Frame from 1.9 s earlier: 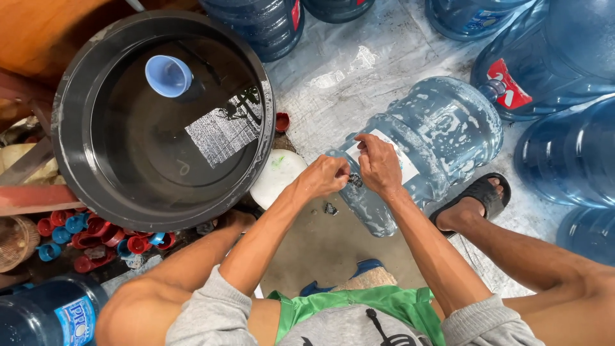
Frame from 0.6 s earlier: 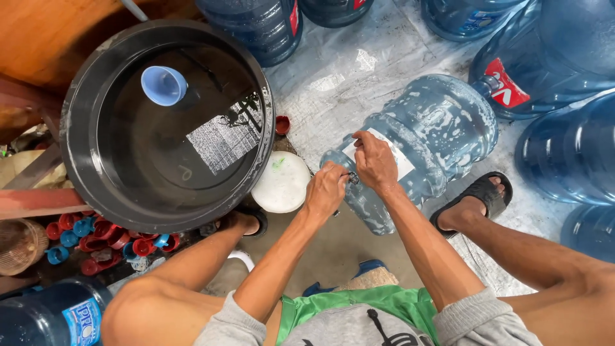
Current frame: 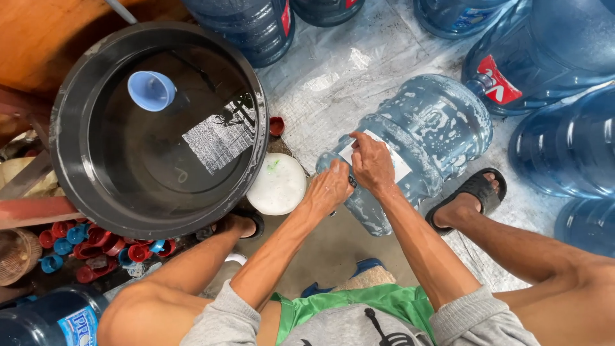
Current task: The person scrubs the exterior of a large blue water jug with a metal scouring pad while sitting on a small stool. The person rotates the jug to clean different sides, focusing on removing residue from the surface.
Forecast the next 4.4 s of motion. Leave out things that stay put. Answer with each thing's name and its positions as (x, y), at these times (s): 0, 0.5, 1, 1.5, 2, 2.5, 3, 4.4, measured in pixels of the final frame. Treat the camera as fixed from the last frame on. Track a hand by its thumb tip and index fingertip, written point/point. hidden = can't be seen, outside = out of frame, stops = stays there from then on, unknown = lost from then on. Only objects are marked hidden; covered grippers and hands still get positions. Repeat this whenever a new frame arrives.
soapy blue water jug with white label: (413, 147) (409, 145) (407, 146) (405, 145) (404, 146) (399, 156) (397, 154) (405, 166)
left hand: (347, 184)/(342, 177) (336, 189)/(331, 187) (335, 179)/(336, 175) (342, 185)/(336, 178) (326, 212)/(331, 214) (284, 166)/(297, 166) (336, 179)/(318, 164) (355, 222)/(341, 187)
right hand: (360, 149)/(351, 137) (354, 147)/(346, 131) (357, 149)/(346, 136) (355, 146)/(346, 133) (351, 152)/(341, 145) (342, 187)/(338, 172) (353, 176)/(342, 167) (379, 201)/(368, 190)

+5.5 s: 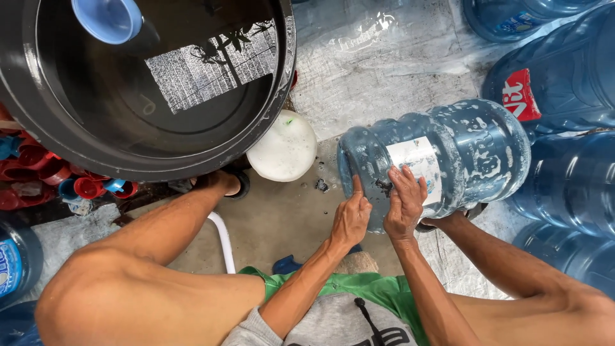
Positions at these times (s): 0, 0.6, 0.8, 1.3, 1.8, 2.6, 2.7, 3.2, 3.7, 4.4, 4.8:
left hand: (365, 202)/(359, 178) (362, 198)/(356, 176) (357, 197)/(355, 175) (369, 193)/(367, 192) (366, 192)/(365, 193) (369, 190)/(369, 179) (372, 190)/(372, 178) (373, 191)/(372, 189) (373, 192)/(370, 190) (367, 187)/(368, 188) (388, 205)/(359, 172)
right hand: (398, 187)/(389, 172) (395, 184)/(387, 168) (394, 183)/(388, 166) (392, 179)/(385, 163) (391, 178)/(385, 162) (389, 171)/(381, 156) (389, 171)/(381, 156) (390, 173)/(382, 158) (390, 172)/(382, 157) (390, 170)/(381, 156) (380, 166)/(375, 161)

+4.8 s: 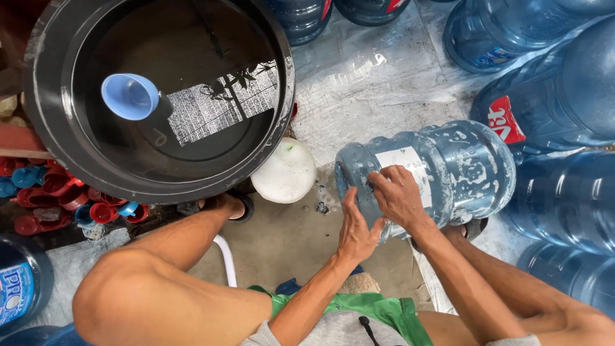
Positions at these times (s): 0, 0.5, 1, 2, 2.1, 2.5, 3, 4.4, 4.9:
left hand: (385, 219)/(356, 188) (390, 217)/(360, 185) (389, 220)/(361, 185) (390, 216)/(360, 181) (388, 217)/(359, 183) (391, 219)/(361, 181) (389, 210)/(359, 171) (390, 208)/(358, 164) (389, 206)/(358, 163)

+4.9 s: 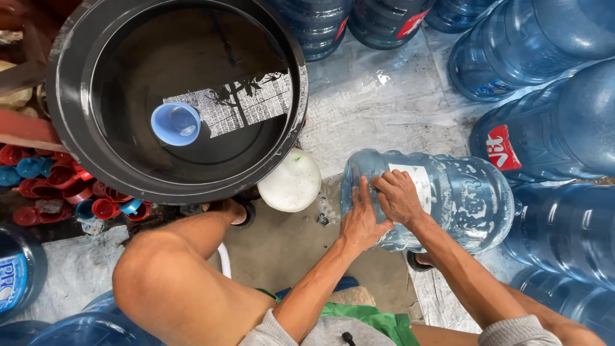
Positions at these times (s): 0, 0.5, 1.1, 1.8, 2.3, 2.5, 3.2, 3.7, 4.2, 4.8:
left hand: (391, 223)/(364, 179) (390, 225)/(363, 181) (392, 222)/(365, 179) (395, 216)/(378, 183) (383, 198)/(378, 193) (377, 196)/(374, 193) (377, 189)/(373, 187) (376, 192)/(376, 176) (394, 198)/(379, 180) (397, 196)/(377, 177)
right hand: (381, 189)/(376, 190) (383, 189)/(378, 186) (382, 191)/(380, 188) (406, 206)/(408, 187) (402, 204)/(406, 183) (401, 205)/(406, 185) (400, 203)/(403, 184) (399, 207)/(403, 190) (395, 202)/(398, 178) (394, 204)/(398, 180)

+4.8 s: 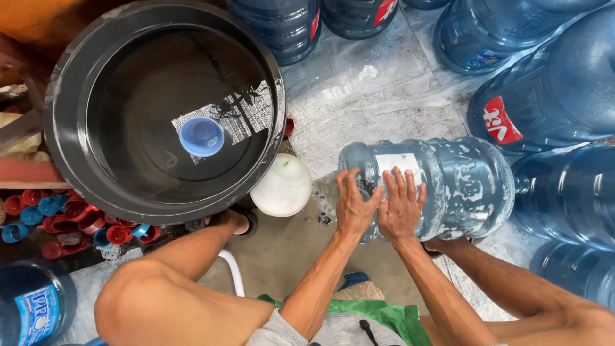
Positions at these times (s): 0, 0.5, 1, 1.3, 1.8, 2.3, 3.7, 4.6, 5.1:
soapy blue water jug with white label: (428, 188) (427, 186) (426, 188) (428, 188) (427, 185) (417, 165) (430, 158) (431, 172) (435, 182)
small dark scouring pad: hidden hidden hidden hidden hidden hidden (345, 135) (355, 149) (361, 158)
left hand: (381, 188)/(360, 172) (378, 185)/(367, 190) (362, 187)/(359, 178) (361, 184)/(359, 180) (333, 185)/(329, 185) (298, 187)/(293, 190) (354, 137)/(339, 119) (391, 195)/(380, 160) (373, 171)/(364, 138)
right hand: (384, 197)/(384, 172) (385, 193)/(384, 170) (383, 195)/(384, 171) (383, 196)/(385, 172) (368, 193)/(379, 164) (371, 172)/(368, 157) (383, 171)/(380, 150) (393, 197)/(390, 172) (398, 210)/(406, 185)

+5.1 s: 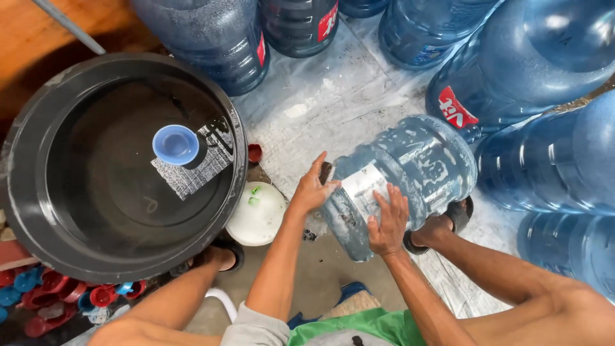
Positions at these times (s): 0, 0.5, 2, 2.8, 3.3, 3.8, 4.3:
soapy blue water jug with white label: (400, 183) (387, 174) (386, 172) (384, 174) (384, 178) stops
small dark scouring pad: (326, 173) (311, 191) (374, 222) (377, 224) (377, 223) (371, 215) (368, 214)
left hand: (339, 184)/(325, 154) (331, 193)/(312, 171) (379, 230)/(368, 199) (381, 229)/(370, 201) (381, 229)/(369, 201) (376, 222)/(361, 194) (375, 222)/(358, 193)
right hand: (371, 216)/(373, 191) (406, 194)/(424, 187) (360, 164)/(361, 165) (364, 164)/(358, 164) (365, 165)/(367, 163) (368, 169)/(369, 163) (365, 165)/(366, 163)

